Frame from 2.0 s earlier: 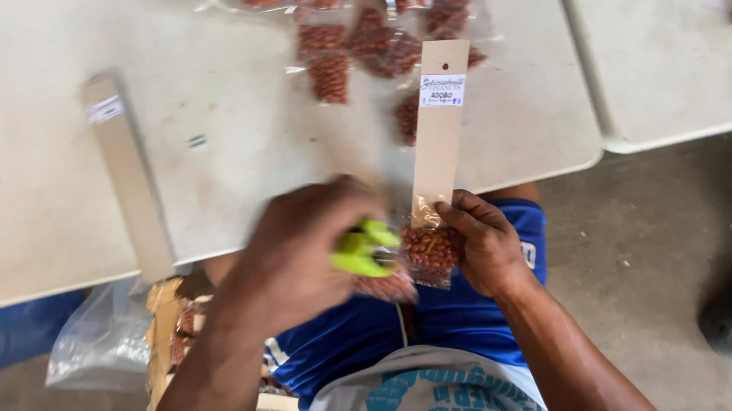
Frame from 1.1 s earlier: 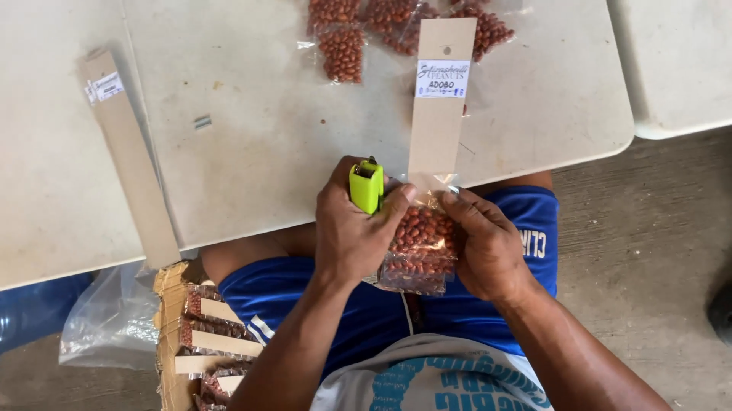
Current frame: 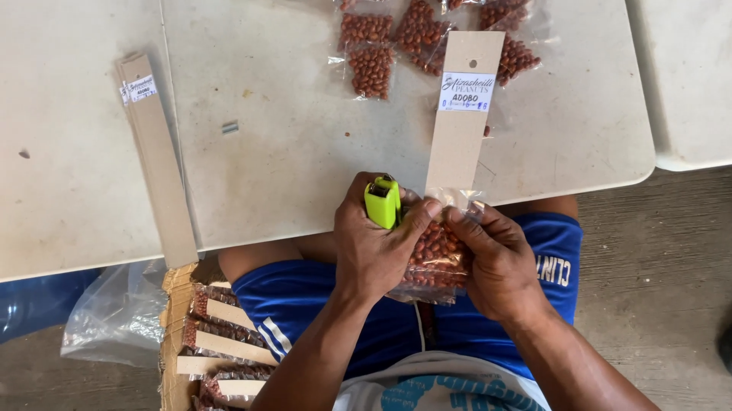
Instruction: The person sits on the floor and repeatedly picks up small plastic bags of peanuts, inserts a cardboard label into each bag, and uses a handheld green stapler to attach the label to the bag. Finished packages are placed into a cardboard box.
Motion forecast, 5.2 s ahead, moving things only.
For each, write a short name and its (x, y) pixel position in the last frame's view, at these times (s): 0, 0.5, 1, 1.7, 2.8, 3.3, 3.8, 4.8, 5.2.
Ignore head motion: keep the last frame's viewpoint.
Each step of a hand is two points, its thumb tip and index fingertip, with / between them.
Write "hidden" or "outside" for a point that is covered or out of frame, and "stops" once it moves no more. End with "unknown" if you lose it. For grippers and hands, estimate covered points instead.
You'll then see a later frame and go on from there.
green stapler: (382, 202) (330, 189) (387, 195) (356, 156) (329, 67) (352, 85) (346, 73) (329, 210) (316, 280)
labeled cardboard strip with peanut bags: (456, 154) (450, 148) (452, 149) (420, 164) (510, 181) (499, 177) (515, 178) (427, 193) (423, 175)
small bag of peanuts: (437, 243) (434, 240) (440, 243) (413, 250) (474, 247) (462, 249) (476, 249) (427, 265) (423, 248)
small bag of peanuts: (369, 71) (369, 71) (369, 71) (369, 71) (369, 71) (394, 83) (394, 84) (385, 230) (382, 250)
left hand: (434, 204)/(400, 200) (377, 182)/(362, 188) (429, 199)/(400, 192) (386, 133)/(382, 165) (346, 71)/(314, 73) (366, 102)/(342, 89) (356, 100)/(341, 73) (377, 215)/(359, 200) (360, 265)/(345, 257)
right hand: (448, 208)/(441, 214) (452, 206)/(453, 225) (453, 205)/(456, 228) (417, 215)/(411, 229) (504, 222)/(505, 224) (497, 216)/(496, 228) (508, 221)/(502, 225) (437, 223)/(430, 231) (432, 211)/(428, 218)

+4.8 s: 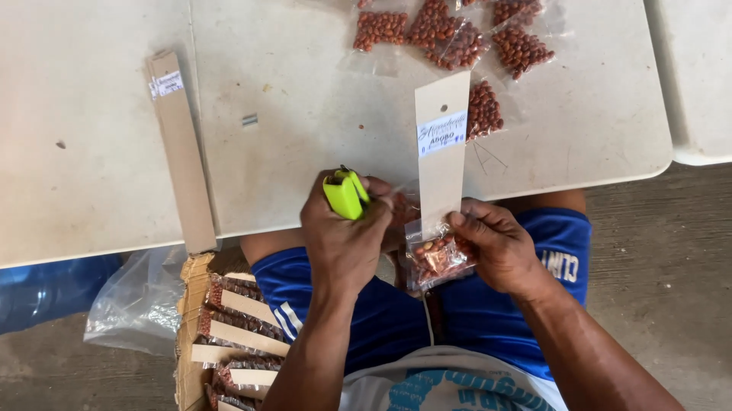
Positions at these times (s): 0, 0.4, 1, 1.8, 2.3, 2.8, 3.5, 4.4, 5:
green stapler: (345, 194) (332, 256) (416, 183) (407, 179) (405, 177) (321, 155) (398, 130) (492, 84) (479, 200)
labeled cardboard strip with peanut bags: (441, 183) (438, 165) (454, 165) (457, 163) (455, 163) (464, 162) (460, 166) (565, 200) (525, 181)
small bag of peanuts: (439, 253) (436, 236) hidden hidden hidden hidden hidden hidden hidden
small bag of peanuts: (399, 211) (397, 223) (456, 227) (446, 232) (441, 235) (446, 234) (440, 242) (513, 248) hidden
small bag of peanuts: (483, 108) (483, 108) (483, 108) (483, 108) (483, 108) (483, 108) (483, 108) (483, 108) (527, 246)
left hand: (392, 201)/(374, 185) (374, 243)/(360, 236) (443, 189)/(421, 171) (437, 187)/(419, 176) (433, 182)/(416, 172) (337, 130)/(345, 137) (438, 99)/(426, 140) (477, 108)/(476, 66) (506, 224)/(494, 207)
right hand: (450, 212)/(443, 220) (445, 200)/(441, 207) (481, 189)/(445, 207) (450, 206)/(445, 215) (451, 205)/(448, 211) (461, 203)/(462, 219) (460, 208)/(459, 230) (552, 222)/(569, 254) (524, 206)/(521, 214)

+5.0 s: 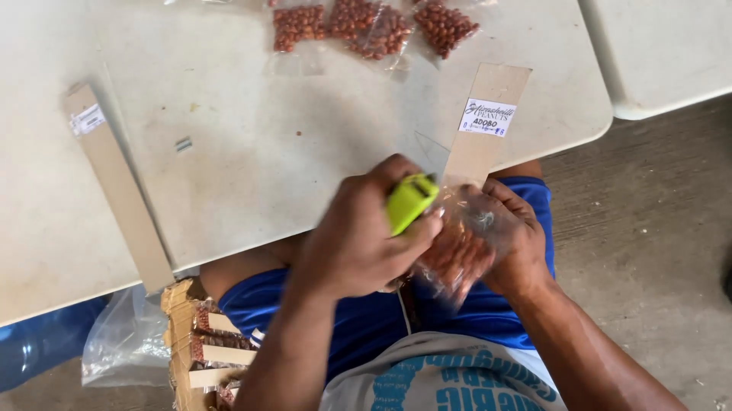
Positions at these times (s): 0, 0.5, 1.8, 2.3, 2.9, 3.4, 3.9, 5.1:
green stapler: (411, 202) (416, 192) (359, 152) (399, 126) (296, 37) (275, 77) (404, 294) (374, 203)
labeled cardboard strip with peanut bags: (471, 166) (470, 170) (472, 166) (465, 171) (486, 173) (488, 172) (420, 184) (437, 200)
small bag of peanuts: (460, 245) (456, 226) (454, 225) (446, 234) (443, 226) (453, 224) hidden hidden
small bag of peanuts: (299, 26) (299, 26) (299, 26) (299, 26) (299, 26) (315, 78) (452, 228) (422, 244)
left hand: (441, 222)/(426, 207) (444, 196)/(416, 188) (407, 133)/(395, 140) (443, 102)/(422, 141) (322, 42)/(302, 39) (320, 96)/(293, 74) (443, 245)/(416, 245) (413, 203)/(383, 192)
right hand: (475, 192)/(472, 200) (474, 191)/(456, 186) (481, 187)/(474, 204) (461, 197)/(459, 221) (488, 191)/(497, 220) (493, 186)/(493, 204) (441, 229)/(434, 222) (448, 213)/(429, 197)

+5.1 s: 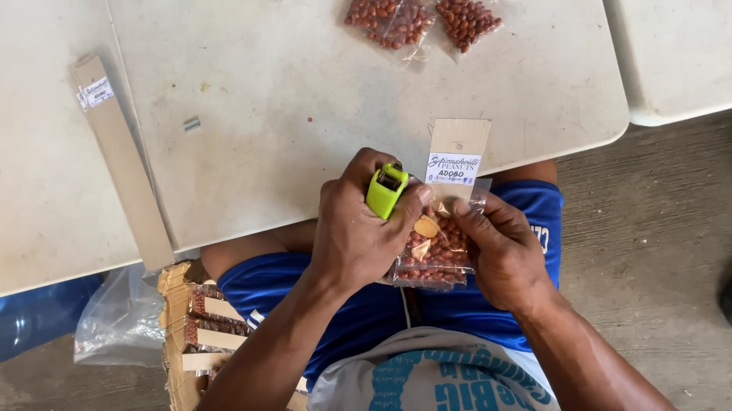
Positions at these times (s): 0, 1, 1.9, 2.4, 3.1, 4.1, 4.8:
green stapler: (387, 191) (371, 177) (391, 128) (270, 200) outside (138, 263) (157, 316)
labeled cardboard strip with peanut bags: (450, 192) (455, 185) (452, 186) (412, 205) outside hidden hidden
small bag of peanuts: (435, 234) (436, 229) (434, 240) (381, 287) outside hidden hidden
labeled cardboard strip: hidden hidden hidden hidden hidden (114, 176) (165, 239)
left hand: (427, 193)/(396, 180) (425, 187)/(394, 168) (436, 97)/(416, 140) (344, 153)/(361, 165) outside (167, 251)/(146, 254) (202, 291)/(178, 295)
right hand: (458, 206)/(440, 189) (465, 195)/(450, 190) (453, 196)/(441, 209) (423, 209)/(423, 223) (319, 344)/(305, 310) (436, 282)/(438, 268) (376, 301)/(371, 286)

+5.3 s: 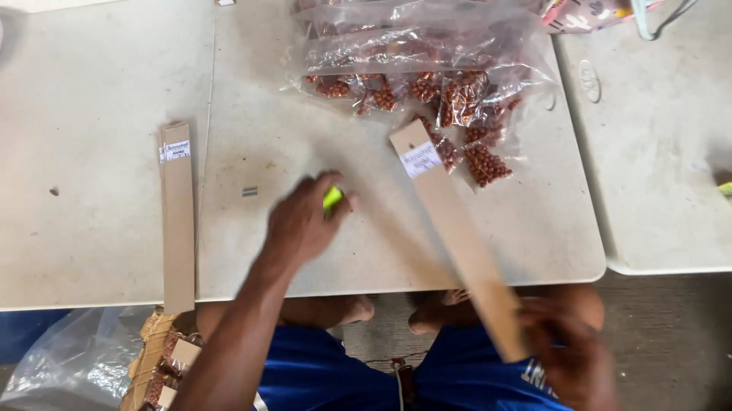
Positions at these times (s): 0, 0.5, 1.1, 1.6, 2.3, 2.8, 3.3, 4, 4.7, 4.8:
green stapler: (332, 199) (295, 199) (257, 199) stops
labeled cardboard strip: (457, 237) (599, 173) (599, 173) (599, 173) (597, 183) (543, 193) (454, 194) (441, 192) (422, 186) (424, 185)
bunch of small peanut bags: (417, 74) (417, 74) (406, 79) (409, 131) (385, 169) stops
small bag of peanuts: hidden hidden hidden hidden hidden (379, 224) (415, 324) stops
left hand: (350, 204)/(337, 181) (313, 169)/(301, 149) (395, 49)/(377, 58) (380, 181)/(384, 114) (410, 173)/(373, 151) (383, 229)/(385, 215) (420, 284)/(411, 261) (415, 285)/(398, 266) (405, 284)/(392, 264) (400, 286)/(388, 262)
right hand: (529, 325)/(524, 314) (610, 242)/(621, 227) (436, 42)/(460, 53) (406, 142)/(415, 88) (586, 252)/(622, 245) (533, 274)/(528, 291) (447, 272)/(434, 285) (439, 291)/(435, 303) (436, 287)/(440, 308) (436, 289)/(440, 309)

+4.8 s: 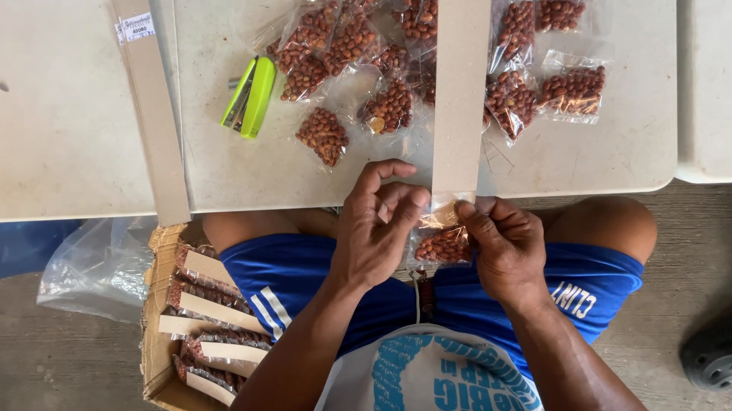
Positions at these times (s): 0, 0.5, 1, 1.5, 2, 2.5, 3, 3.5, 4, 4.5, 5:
green stapler: (249, 96) (249, 96) (252, 97) (255, 85) (337, 154) (413, 179) (401, 174) (395, 177) (384, 152) (398, 144) (417, 139)
labeled cardboard strip: (461, 74) (454, 75) (464, 68) (472, 67) (453, 75) (474, 76) (462, 78) (451, 77) (465, 70) (470, 68) (494, 52)
left hand: (426, 201)/(412, 173) (430, 203)/(410, 170) (249, 134)/(239, 127) (273, 110)/(243, 83) (355, 173)/(328, 134) (456, 198)/(431, 169) (440, 193)/(422, 167) (435, 193)/(413, 169) (432, 149)/(400, 134) (427, 120)/(421, 139) (445, 118)/(440, 148)
right hand: (465, 204)/(467, 227) (454, 206)/(462, 218) (464, 206)/(474, 220) (469, 204)/(481, 225) (462, 204)/(471, 215) (469, 204)/(482, 219) (463, 204)/(473, 221) (461, 203)/(470, 220) (460, 204)/(460, 217) (460, 198)/(461, 210) (460, 199)/(463, 207)

